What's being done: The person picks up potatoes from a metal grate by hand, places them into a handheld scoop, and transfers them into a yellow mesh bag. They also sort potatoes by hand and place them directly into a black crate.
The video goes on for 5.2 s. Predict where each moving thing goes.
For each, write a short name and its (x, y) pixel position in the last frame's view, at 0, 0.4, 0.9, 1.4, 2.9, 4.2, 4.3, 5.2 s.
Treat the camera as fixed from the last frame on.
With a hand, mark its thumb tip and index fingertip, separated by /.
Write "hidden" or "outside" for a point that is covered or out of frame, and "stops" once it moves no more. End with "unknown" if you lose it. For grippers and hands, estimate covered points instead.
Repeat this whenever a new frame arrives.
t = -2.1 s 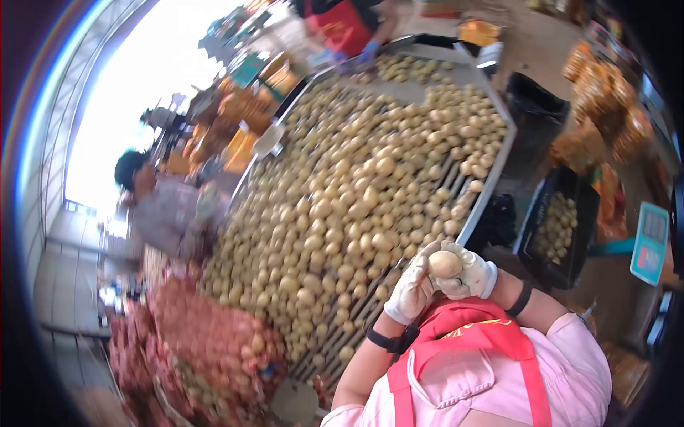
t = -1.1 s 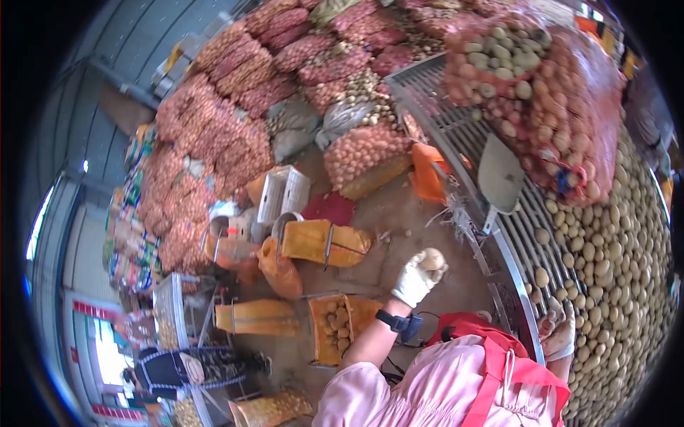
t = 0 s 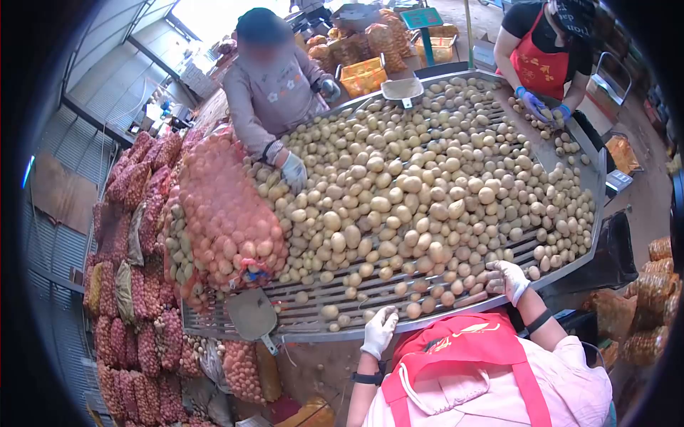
handful of large potatoes: hidden hidden (478, 180) (459, 188) (352, 281) (341, 299) (341, 305) (337, 371)
left hand: (395, 315)/(394, 308) (407, 309)/(406, 305) (413, 302)/(410, 297) (412, 280)/(417, 278) (336, 287)/(350, 273) (367, 287)/(340, 292) (367, 292)/(339, 298) (354, 368)/(334, 372)
right hand: (495, 261)/(487, 265) (483, 199)/(486, 183) (487, 182)/(487, 178) (462, 195)/(456, 185) (364, 266)/(350, 251) (357, 273)/(333, 292) (358, 279)/(330, 297) (341, 345)/(331, 353)

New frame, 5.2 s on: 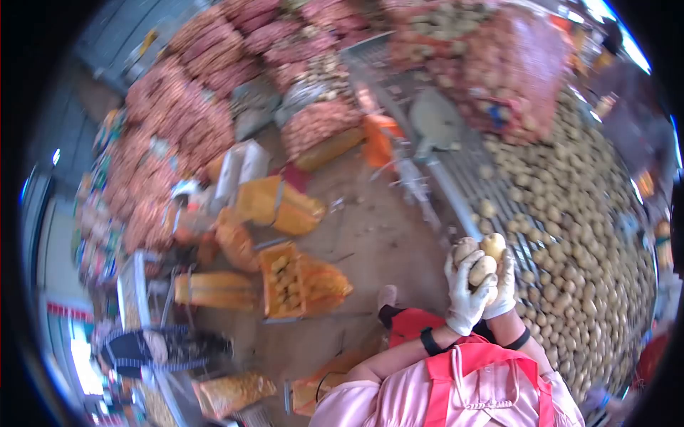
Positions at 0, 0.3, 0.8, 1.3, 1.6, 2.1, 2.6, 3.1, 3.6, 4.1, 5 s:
handful of large potatoes: (479, 257) (350, 269) (273, 299) (267, 239) hidden hidden hidden hidden hidden hidden hidden
pair of large potatoes: hidden hidden hidden hidden hidden hidden (572, 306) (580, 313) (539, 301) (533, 303) (549, 288)
left hand: (492, 276)/(478, 253) (346, 268)/(336, 258) (265, 299)/(269, 301) (260, 236)/(263, 234) (256, 200)/(265, 197) (415, 247)/(425, 252) (515, 274)/(513, 276) (566, 298)/(562, 301) (548, 283)/(548, 298) (544, 289)/(543, 296) (552, 272)/(557, 282)
right hand: (509, 251)/(486, 239) (361, 246)/(348, 250) (295, 268)/(298, 268) (368, 255)/(365, 260) (394, 265)/(390, 266) (501, 315)/(496, 310) (571, 315)/(577, 311) (584, 321)/(581, 305) (573, 306)/(575, 300) (562, 294)/(552, 292) (583, 285)/(586, 282)

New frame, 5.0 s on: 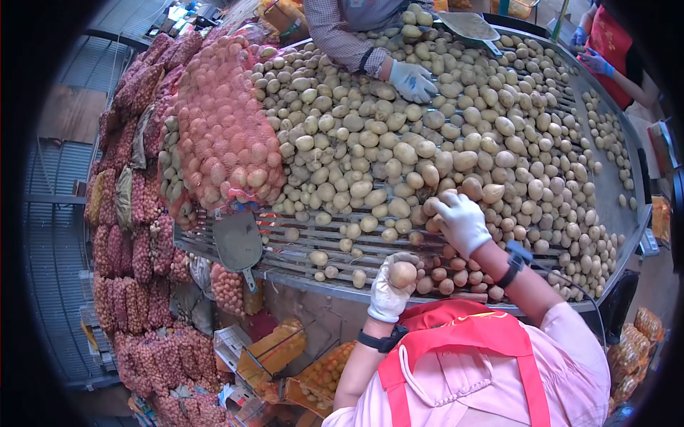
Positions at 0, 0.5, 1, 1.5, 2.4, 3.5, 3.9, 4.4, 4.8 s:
pair of large potatoes: (402, 274) (402, 288) (413, 279) (397, 284) (421, 290) (388, 303) (403, 302) (433, 282) (439, 274)
oval potato: hidden hidden (445, 225) (449, 234) (530, 396) hidden hidden hidden hidden
handful of potatoes: hidden hidden hidden hidden hidden hidden hidden (549, 187) (581, 171)
left hand: (388, 261)/(407, 255) (400, 270)/(415, 263) (407, 273)/(415, 248) (377, 272)/(406, 263) (421, 267)/(446, 277) (372, 286)/(402, 293) (385, 287)/(416, 292) (417, 267)/(442, 263) (427, 258)/(446, 259)
right hand: (441, 216)/(440, 211) (447, 215)/(431, 210) (470, 211)/(468, 197) (453, 229)/(444, 221) (546, 392)/(546, 390) (479, 267)/(481, 249) (555, 250)/(560, 245) (557, 181)/(543, 177) (582, 175)/(588, 166)

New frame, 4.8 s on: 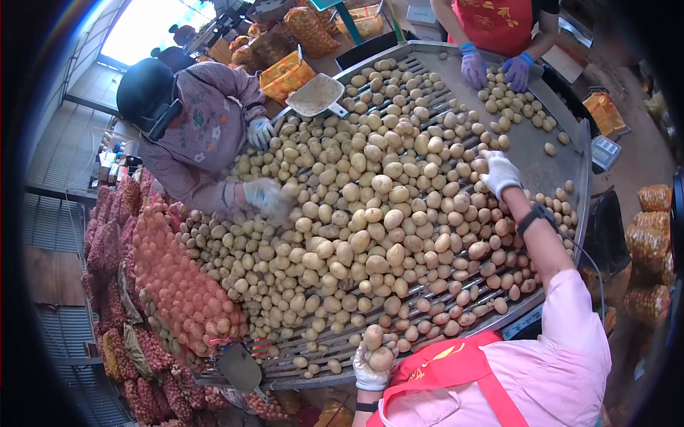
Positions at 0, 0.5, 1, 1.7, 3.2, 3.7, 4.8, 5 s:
handful of potatoes: (481, 167) (506, 211) (569, 328) hidden hidden hidden hidden hidden
handful of three potatoes: hidden hidden hidden hidden (433, 277) (437, 264) (411, 248) (412, 246)
right hand: (483, 171)/(486, 155) (514, 186)/(486, 193) (582, 314)/(571, 307) (494, 261)/(494, 244) (467, 243)/(464, 228) (439, 256)/(431, 253) (404, 253)/(403, 249) (411, 256)/(409, 237)

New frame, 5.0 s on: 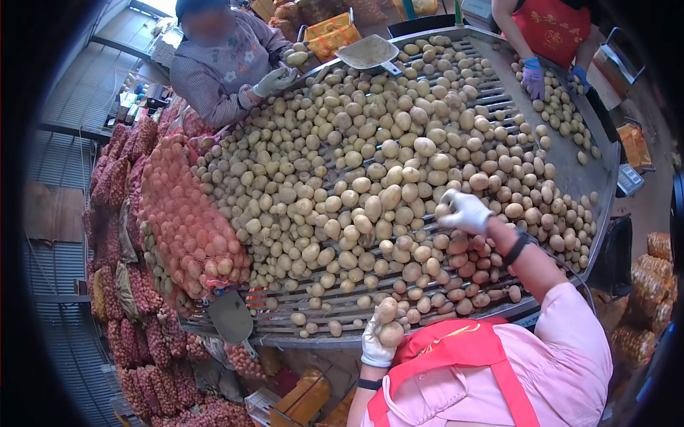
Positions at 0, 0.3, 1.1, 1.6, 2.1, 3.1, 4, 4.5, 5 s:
pair of large potatoes: (389, 322) (393, 320) (396, 320) (420, 339) (401, 343) (310, 420) hidden hidden hidden
handful of three potatoes: (445, 212) (502, 178) (579, 278) (559, 383) hidden hidden hidden hidden hidden
left hand: (372, 313)/(392, 302) (377, 309)/(396, 299) (379, 308)/(405, 303) (414, 323)/(438, 324) (393, 330)/(418, 325) (304, 426)/(300, 417) (293, 381)/(293, 376) (336, 317)/(331, 319) (333, 316)/(330, 320)
right hand: (443, 222)/(443, 203) (496, 168)/(491, 151) (603, 275)/(583, 261) (574, 390)/(570, 378) (566, 358)/(564, 356) (362, 322)/(357, 318) (405, 331)/(402, 323) (468, 303)/(466, 294) (363, 237)/(350, 216)

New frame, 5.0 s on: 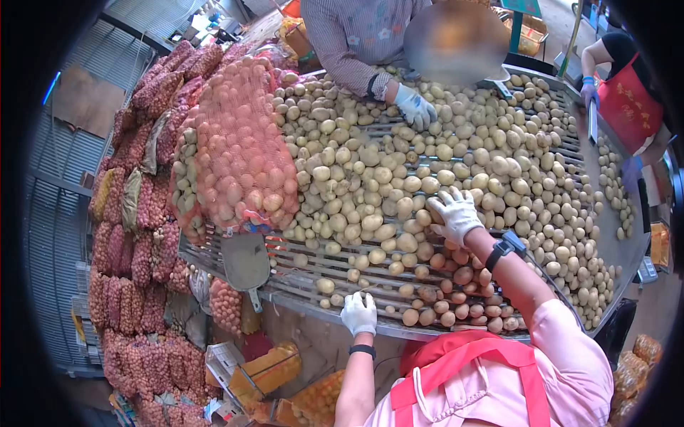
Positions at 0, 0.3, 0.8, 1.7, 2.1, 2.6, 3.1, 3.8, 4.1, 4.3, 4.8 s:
handful of large potatoes: hidden hidden hidden (440, 241) (443, 244) (389, 314) (396, 304) (398, 305) (396, 304) (401, 300) (420, 298)
left hand: (368, 295)/(362, 297) (368, 295)/(363, 298) (368, 296)/(364, 298) (368, 295)/(363, 298) (370, 293)/(366, 292) (366, 301)/(391, 299) (379, 296)/(400, 284) (375, 291)/(402, 280) (372, 290)/(401, 278) (376, 284)/(406, 271) (397, 283)/(423, 274)
right hand: (438, 224)/(434, 201) (470, 240)/(471, 228) (450, 231)/(439, 219) (454, 245)/(448, 229) (450, 254)/(444, 232) (404, 254)/(400, 244) (398, 268)/(398, 256) (437, 190)/(432, 181) (432, 204)/(432, 187) (428, 272)/(426, 251) (515, 207)/(508, 201)

